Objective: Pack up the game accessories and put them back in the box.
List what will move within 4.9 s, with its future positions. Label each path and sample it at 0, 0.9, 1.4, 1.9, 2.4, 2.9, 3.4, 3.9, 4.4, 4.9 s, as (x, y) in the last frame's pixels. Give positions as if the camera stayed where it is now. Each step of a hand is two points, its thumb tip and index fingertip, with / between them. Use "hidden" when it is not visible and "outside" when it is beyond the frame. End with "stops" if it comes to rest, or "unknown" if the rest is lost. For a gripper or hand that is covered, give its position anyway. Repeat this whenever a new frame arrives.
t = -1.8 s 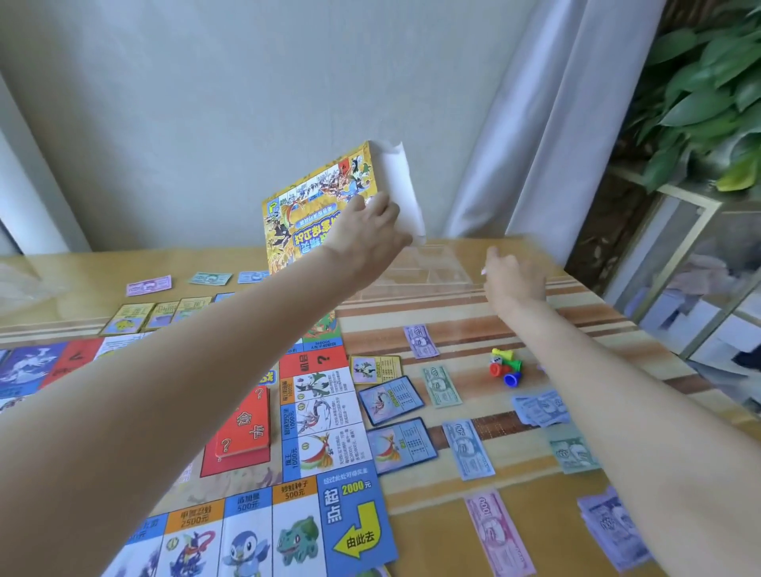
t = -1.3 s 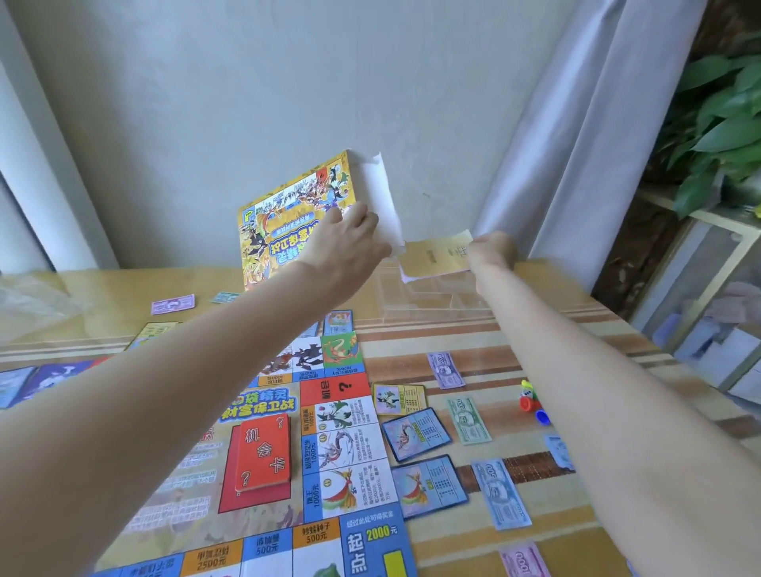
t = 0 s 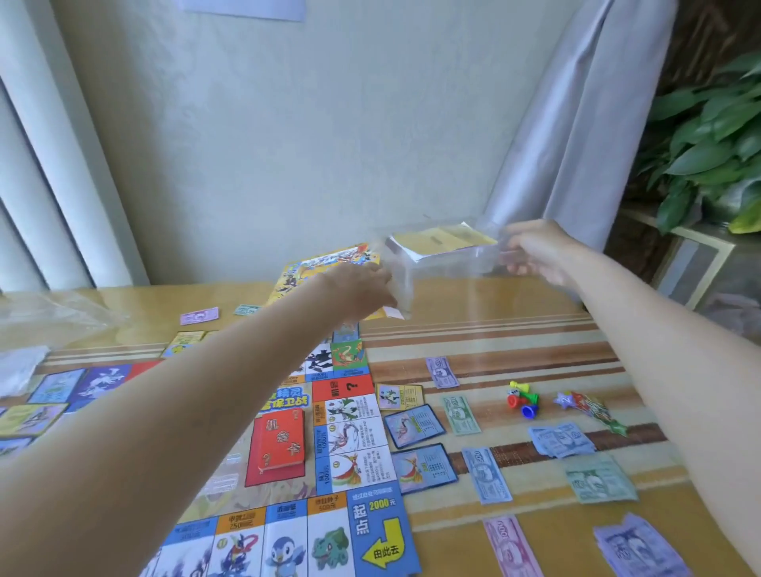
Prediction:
yellow game box: (323, 267) (354, 312) (295, 281) (296, 295) (296, 305) (306, 312) (318, 302) (381, 329) (381, 340) (386, 338)
yellow instruction booklet: (440, 240) (447, 253) (458, 240) (470, 249) (465, 243) (453, 236) (440, 228) (428, 220) (425, 226) (429, 221)
clear plastic tray: (442, 256) (460, 263) (479, 254) (493, 260) (489, 254) (503, 248) (475, 233) (443, 213) (433, 218) (438, 208)
left hand: (375, 295)/(402, 297) (393, 289)/(403, 287) (415, 273)/(416, 266) (436, 280)/(433, 277) (429, 278)/(426, 267) (423, 267)/(459, 245) (441, 263)/(467, 242) (414, 234)/(373, 258) (396, 240)/(369, 273) (399, 233)/(386, 266)
right hand: (508, 245)/(496, 233) (540, 246)/(521, 246) (553, 229)/(541, 225) (563, 248)/(549, 239) (536, 230)/(549, 237) (473, 243)/(470, 252) (454, 249)/(458, 252) (476, 243)/(481, 242) (469, 236)/(459, 249) (472, 235)/(467, 246)

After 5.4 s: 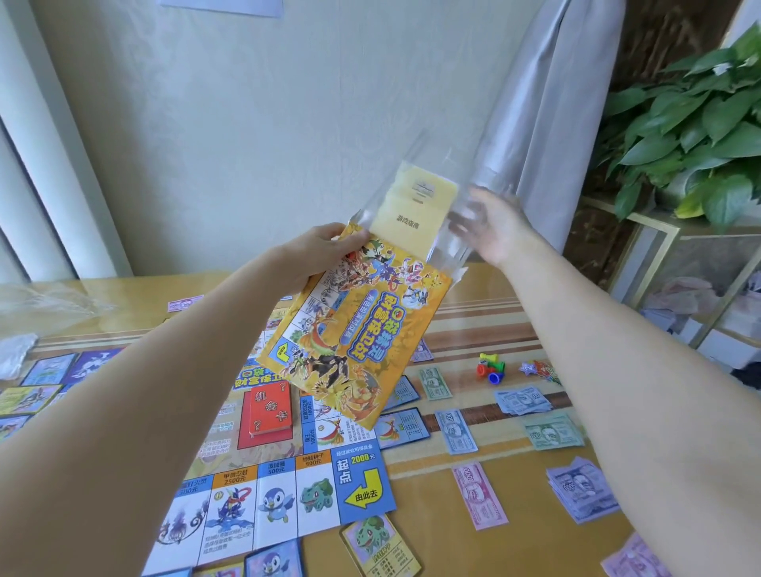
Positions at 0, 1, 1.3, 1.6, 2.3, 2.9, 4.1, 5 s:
yellow game box: (357, 324) (363, 309) (370, 302) (358, 294) (348, 286) (378, 279) (394, 270) (390, 270)
yellow instruction booklet: (414, 211) (405, 215) (401, 214) (398, 205) (353, 198) hidden hidden hidden
clear plastic tray: (419, 202) (389, 203) (374, 206) (381, 199) (365, 189) (381, 192) hidden hidden
left hand: (370, 231)/(368, 245) (364, 212)/(362, 236) (360, 207)/(361, 231) (345, 194)/(347, 213) (311, 183)/(325, 199) (317, 192)/(336, 193) (355, 219)/(347, 219) (359, 220)/(364, 202)
right hand: (461, 193)/(475, 184) (404, 206)/(412, 204) (402, 224)/(415, 219) (419, 190)/(409, 198) (411, 209)/(402, 196) (428, 190)/(431, 190) (433, 228)/(443, 210) (415, 222)/(402, 215)

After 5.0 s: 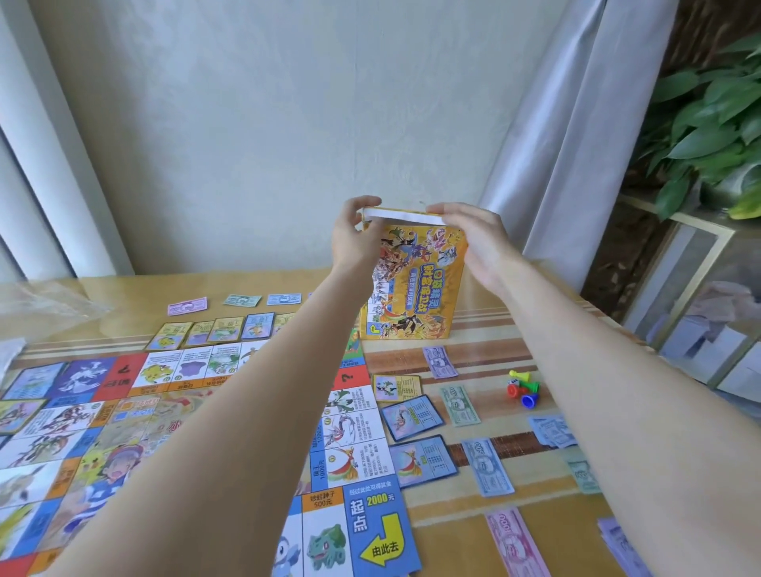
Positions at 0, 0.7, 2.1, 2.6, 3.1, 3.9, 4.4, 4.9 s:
yellow game box: (411, 276) (415, 279) (460, 309) (460, 309) hidden hidden hidden hidden
left hand: (378, 220)/(384, 199) (393, 233)/(394, 225) (402, 303)/(414, 294) (52, 414)/(67, 421) outside outside unknown
right hand: (441, 222)/(427, 214) (446, 251)/(426, 226) (441, 259)/(425, 250) (58, 379)/(11, 394) outside outside unknown

